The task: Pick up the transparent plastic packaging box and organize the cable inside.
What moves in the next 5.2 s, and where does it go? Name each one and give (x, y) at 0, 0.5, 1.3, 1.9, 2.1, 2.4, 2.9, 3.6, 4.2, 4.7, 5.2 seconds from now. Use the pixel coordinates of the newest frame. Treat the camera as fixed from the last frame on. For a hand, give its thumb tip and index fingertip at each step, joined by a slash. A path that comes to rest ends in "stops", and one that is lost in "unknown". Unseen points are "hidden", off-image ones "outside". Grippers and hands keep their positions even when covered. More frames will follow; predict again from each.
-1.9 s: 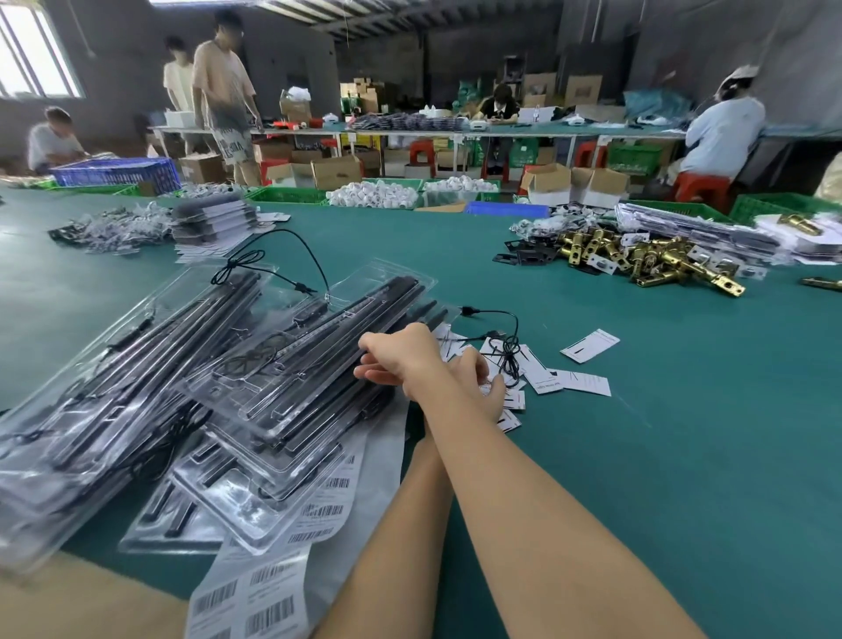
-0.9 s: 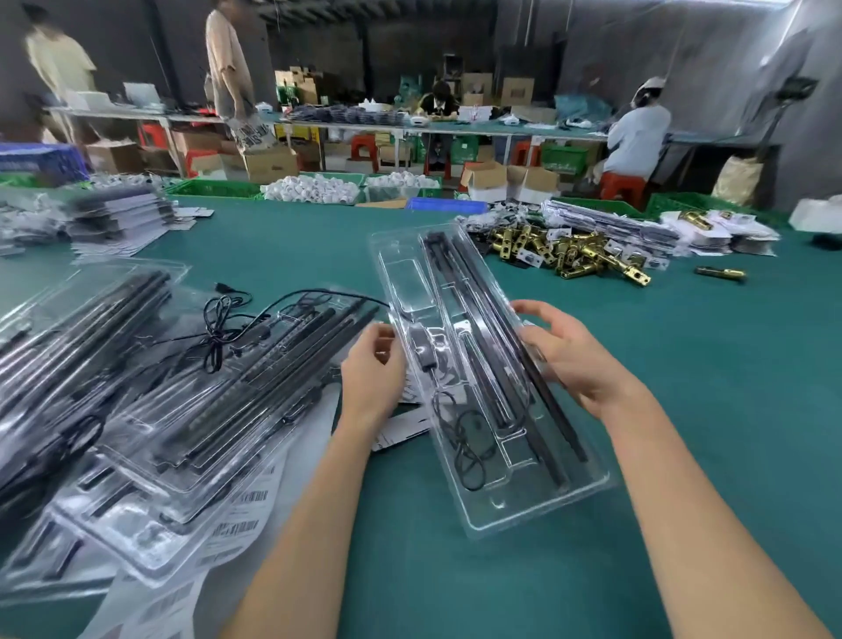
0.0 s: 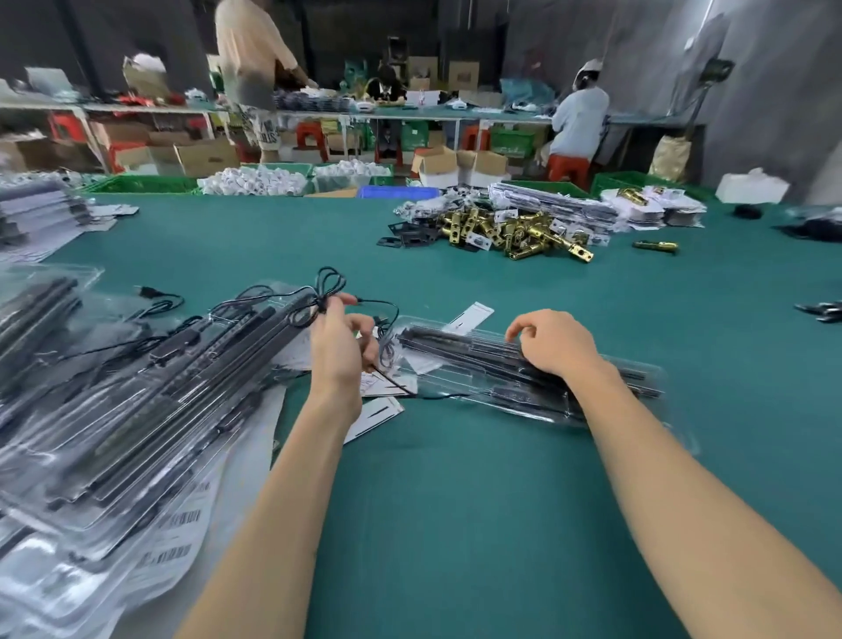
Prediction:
transparent plastic packaging box with black rods: (526, 375) (561, 387) stops
black bundled USB cable: (324, 292) (413, 332) (457, 289) (464, 295) (458, 292) (416, 280) (409, 276) (403, 294) (427, 284) (431, 300) (435, 301)
left hand: (339, 306)/(354, 304) (423, 346)/(436, 366) (433, 306)/(459, 308) (455, 297)/(460, 279) (464, 304)/(460, 288) (424, 281)/(425, 277) (400, 262)/(398, 260) (413, 287)/(395, 276) (435, 289)/(436, 283) (439, 299)/(432, 293) (440, 304)/(446, 295)
right hand: (533, 330)/(508, 342) (404, 295)/(403, 306) (462, 299)/(462, 301) (440, 307)/(453, 336) (437, 313)/(450, 328) (437, 301)/(439, 321) (436, 305)/(420, 301) (483, 325)/(457, 312) (448, 285)/(439, 265) (443, 303)/(442, 307) (445, 295)/(441, 287)

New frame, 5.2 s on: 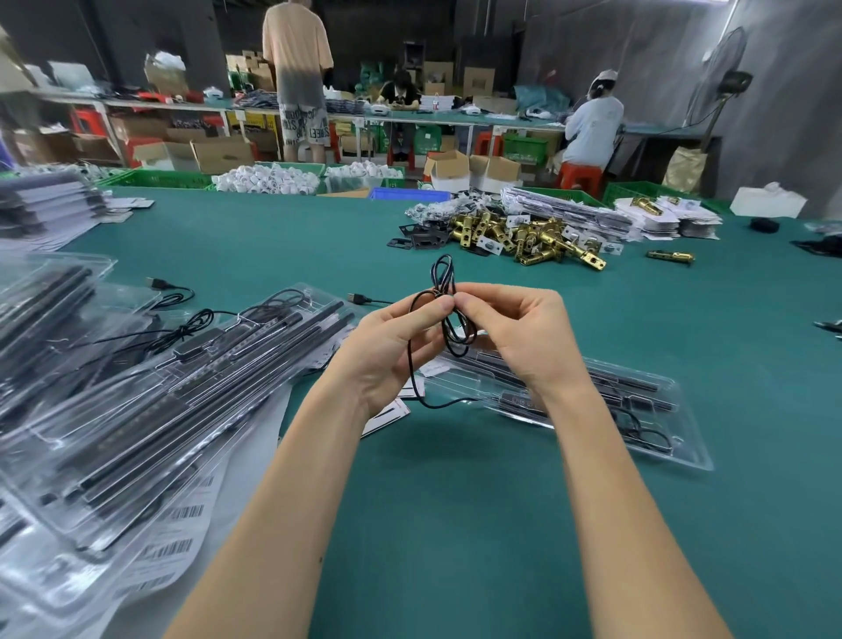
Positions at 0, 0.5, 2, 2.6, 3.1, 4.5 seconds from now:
black bundled USB cable: (447, 303) (444, 297) (454, 295) (438, 292) (440, 306) (456, 280)
left hand: (452, 306)/(458, 297) (454, 304)/(457, 295) (469, 300)/(472, 294) (419, 312)/(446, 289) (440, 301)/(472, 294) (436, 287)/(448, 283)
right hand: (458, 297)/(454, 289) (459, 303)/(451, 295) (476, 283)/(465, 281) (421, 283)/(429, 309) (446, 293)/(441, 300) (448, 313)/(449, 291)

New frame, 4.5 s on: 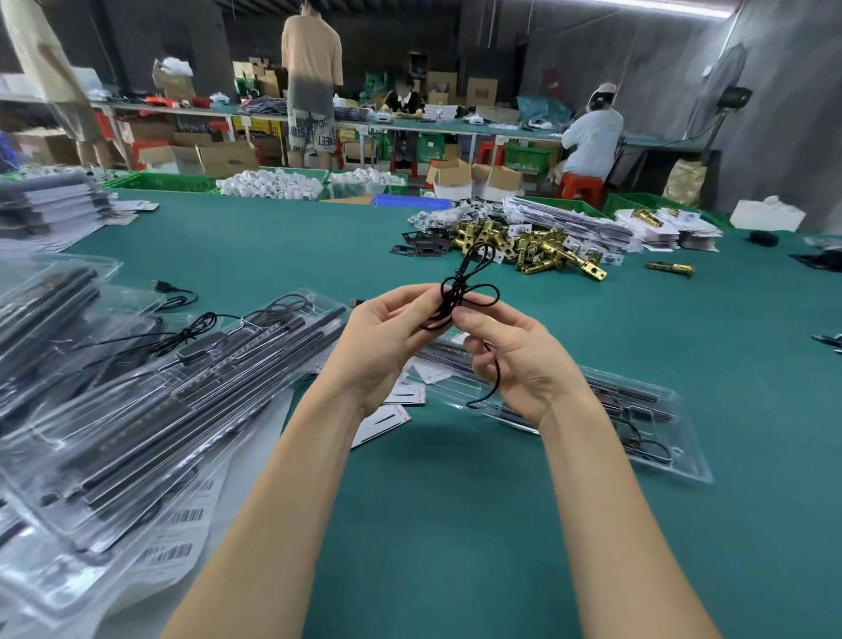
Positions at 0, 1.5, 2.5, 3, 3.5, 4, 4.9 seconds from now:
black bundled USB cable: (459, 289) (454, 286) (461, 305) (419, 284) (432, 294) (459, 340) (439, 319)
left hand: (439, 295)/(451, 292) (443, 301)/(457, 287) (449, 320)/(464, 296) (419, 300)/(423, 293) (421, 306)/(436, 310) (445, 348)/(455, 361) (432, 325)/(443, 337)
right hand: (450, 321)/(452, 299) (454, 303)/(436, 295) (456, 313)/(458, 307) (427, 341)/(424, 352) (456, 318)/(453, 338) (455, 340)/(451, 347) (444, 341)/(439, 349)

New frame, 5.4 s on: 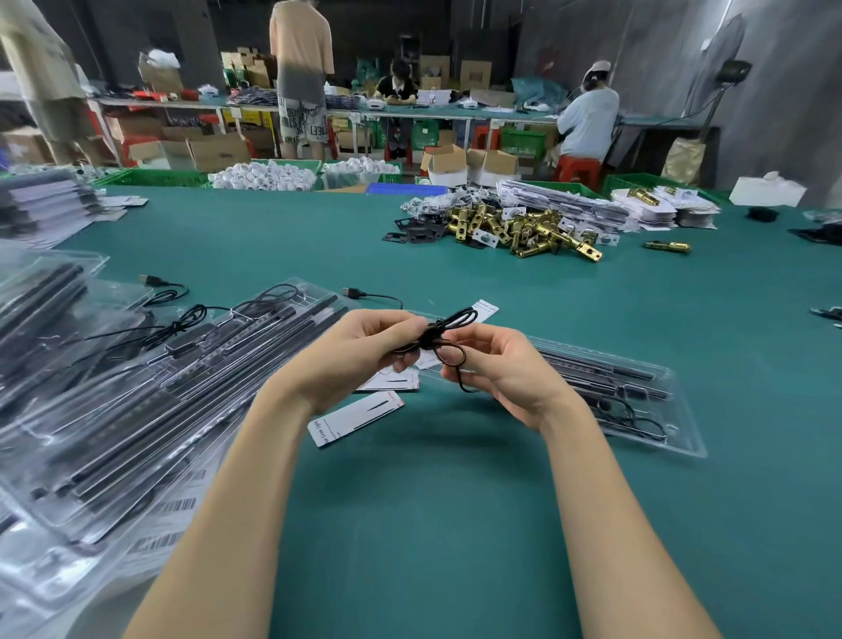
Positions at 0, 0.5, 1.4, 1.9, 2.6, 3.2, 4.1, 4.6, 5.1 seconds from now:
black bundled USB cable: (435, 335) (426, 384) (447, 324) (448, 329) (456, 335) (442, 351) (445, 361) (462, 382) (441, 383)
left hand: (426, 319)/(437, 346) (415, 378)/(425, 379) (435, 329)/(436, 318) (435, 321)/(438, 310) (453, 335)/(448, 325) (436, 337)/(434, 336) (454, 372)/(451, 362) (452, 373)/(457, 373) (441, 354)/(432, 356)
right hand: (438, 352)/(440, 343) (435, 356)/(435, 346) (444, 353)/(447, 305) (477, 318)/(464, 312) (483, 328)/(473, 325) (433, 380)/(427, 329) (448, 367)/(448, 378) (458, 404)/(456, 360) (464, 393)/(452, 368)

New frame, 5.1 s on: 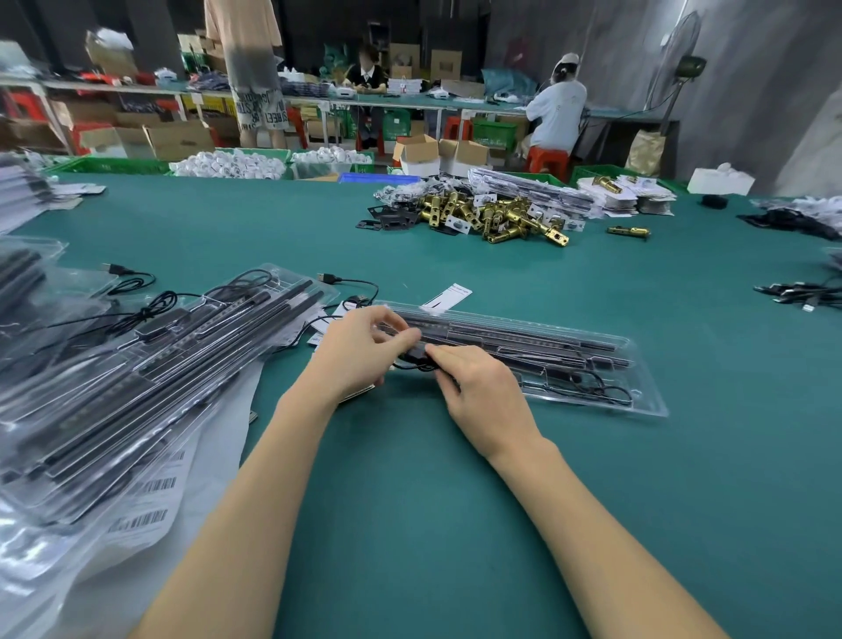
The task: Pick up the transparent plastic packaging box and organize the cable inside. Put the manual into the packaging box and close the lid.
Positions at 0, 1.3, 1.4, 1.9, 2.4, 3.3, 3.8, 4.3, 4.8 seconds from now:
black bundled USB cable: (417, 360) (437, 362) (438, 363) (422, 371) (423, 370) (434, 367) (441, 372) (458, 369) (459, 363)
left hand: (416, 331)/(408, 334) (377, 345)/(376, 346) (385, 352)/(380, 348) (416, 335)/(389, 330) (419, 327)/(384, 323) (427, 365)/(434, 355) (438, 377)/(445, 358) (455, 382)/(451, 349) (429, 365)/(445, 354)
right hand: (439, 368)/(427, 345) (467, 368)/(453, 350) (466, 367)/(453, 349) (452, 366)/(439, 344) (451, 372)/(438, 354) (463, 378)/(446, 344) (443, 389)/(443, 340) (463, 399)/(471, 356) (459, 390)/(471, 347)

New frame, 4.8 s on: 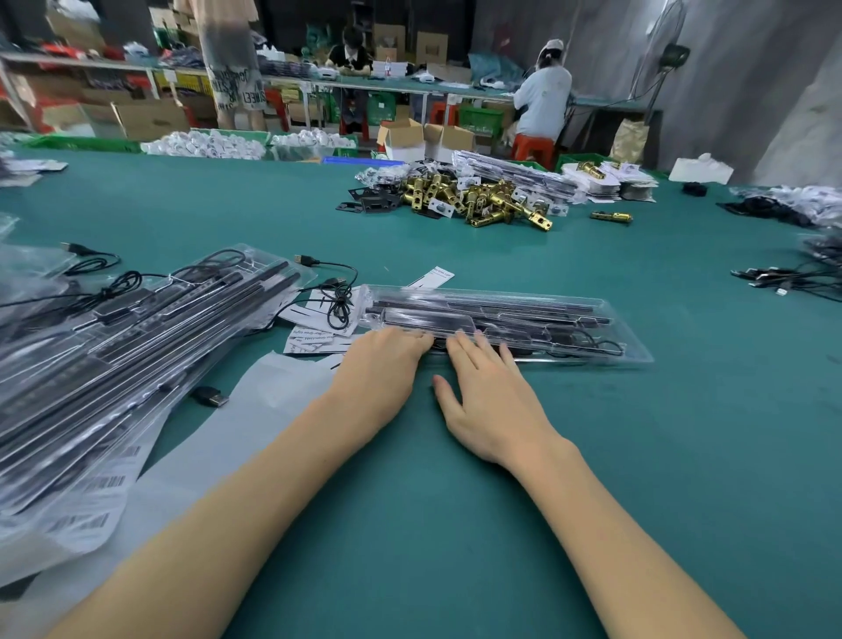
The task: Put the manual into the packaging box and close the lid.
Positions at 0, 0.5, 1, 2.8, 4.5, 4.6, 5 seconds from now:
black bundled USB cable: (439, 345) (445, 343) (444, 343) (443, 346) (459, 349) hidden hidden
small white paper manual: hidden hidden hidden hidden (297, 261) (338, 245) (426, 346)
left hand: (408, 347)/(425, 336) (410, 351)/(422, 336) (409, 353)/(421, 340) (432, 355)/(435, 324) unknown
right hand: (438, 372)/(452, 329) (445, 374)/(491, 329) (445, 373)/(495, 329) (453, 371)/(499, 341) (315, 272)/(316, 268) (358, 262)/(352, 253) (466, 352)/(447, 336)

